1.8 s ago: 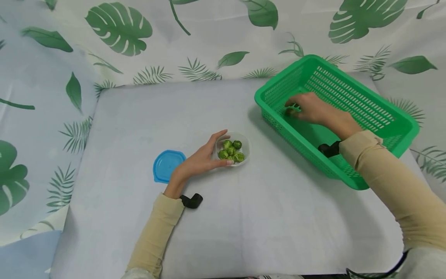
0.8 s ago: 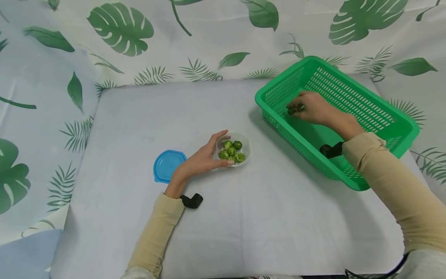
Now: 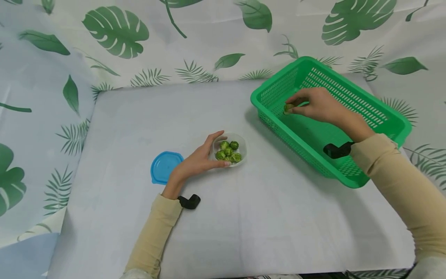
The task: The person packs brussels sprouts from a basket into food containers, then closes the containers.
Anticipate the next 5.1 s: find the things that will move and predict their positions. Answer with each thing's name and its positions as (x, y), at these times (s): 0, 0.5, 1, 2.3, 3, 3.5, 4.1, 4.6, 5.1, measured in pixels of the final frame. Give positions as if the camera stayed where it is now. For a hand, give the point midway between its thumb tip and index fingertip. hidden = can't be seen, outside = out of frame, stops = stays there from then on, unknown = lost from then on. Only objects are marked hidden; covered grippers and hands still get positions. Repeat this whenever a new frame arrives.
brussels sprout: (288, 109) (286, 107) (276, 113) (244, 140) hidden hidden hidden hidden hidden
right hand: (296, 108) (294, 108) (285, 114) (252, 141) (245, 152) (247, 151) (247, 152) (246, 154) (248, 155)

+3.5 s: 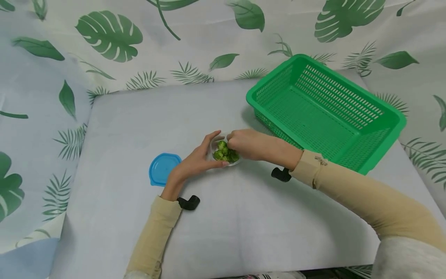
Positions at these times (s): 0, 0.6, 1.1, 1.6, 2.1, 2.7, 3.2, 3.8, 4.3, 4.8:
right hand: (244, 150) (243, 151) (243, 153) (245, 154) (244, 149) (275, 113) (282, 118) (284, 121) (283, 120) (284, 117)

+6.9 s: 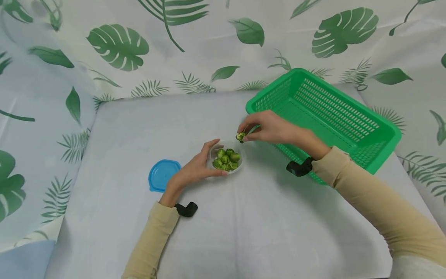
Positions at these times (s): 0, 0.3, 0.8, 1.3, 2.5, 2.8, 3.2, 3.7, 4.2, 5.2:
brussels sprout: (240, 137) (233, 143) (223, 151) (218, 153) hidden hidden hidden hidden hidden hidden
right hand: (249, 138) (241, 143) (231, 152) (225, 153) (223, 157) (222, 155) (231, 145) (258, 118) (274, 114) (274, 123)

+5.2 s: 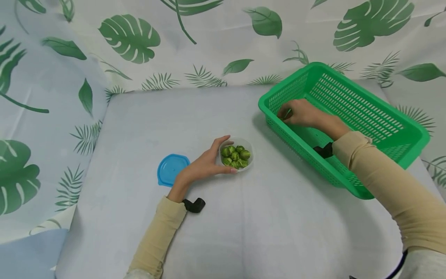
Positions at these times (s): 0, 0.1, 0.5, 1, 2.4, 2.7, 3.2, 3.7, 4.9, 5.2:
brussels sprout: (283, 119) (283, 118) (283, 118) (289, 115) (268, 133) (253, 144) (244, 160) stops
right hand: (288, 120) (288, 120) (288, 118) (294, 115) (276, 135) (262, 146) (251, 159) stops

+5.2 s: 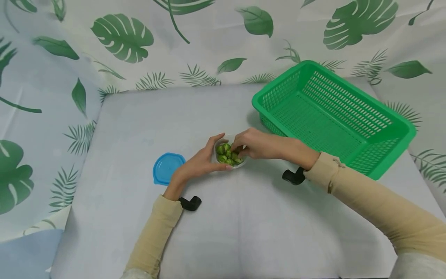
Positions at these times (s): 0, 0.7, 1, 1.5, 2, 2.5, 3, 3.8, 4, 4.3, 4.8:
brussels sprout: hidden hidden hidden hidden hidden (273, 110) (278, 108) (276, 109) (277, 108) (274, 111) (256, 126)
right hand: (243, 155) (263, 128) (272, 120) (279, 111) (276, 113) (274, 114) (277, 113) (283, 110) (284, 109) (282, 113) (266, 127)

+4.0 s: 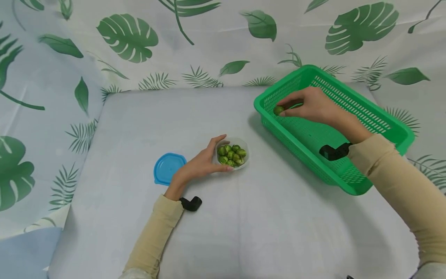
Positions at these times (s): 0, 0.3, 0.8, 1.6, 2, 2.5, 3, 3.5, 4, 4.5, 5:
brussels sprout: (279, 110) (276, 113) (259, 127) (235, 144) (232, 148) stops
left hand: (236, 151) (237, 151) (236, 151) (237, 151) (236, 151) (237, 151) (237, 151) (236, 150) (237, 151) (221, 148) (190, 162)
right hand: (286, 112) (284, 115) (268, 129) (243, 146) (239, 147) (240, 147) (240, 146) (244, 145) (247, 149) stops

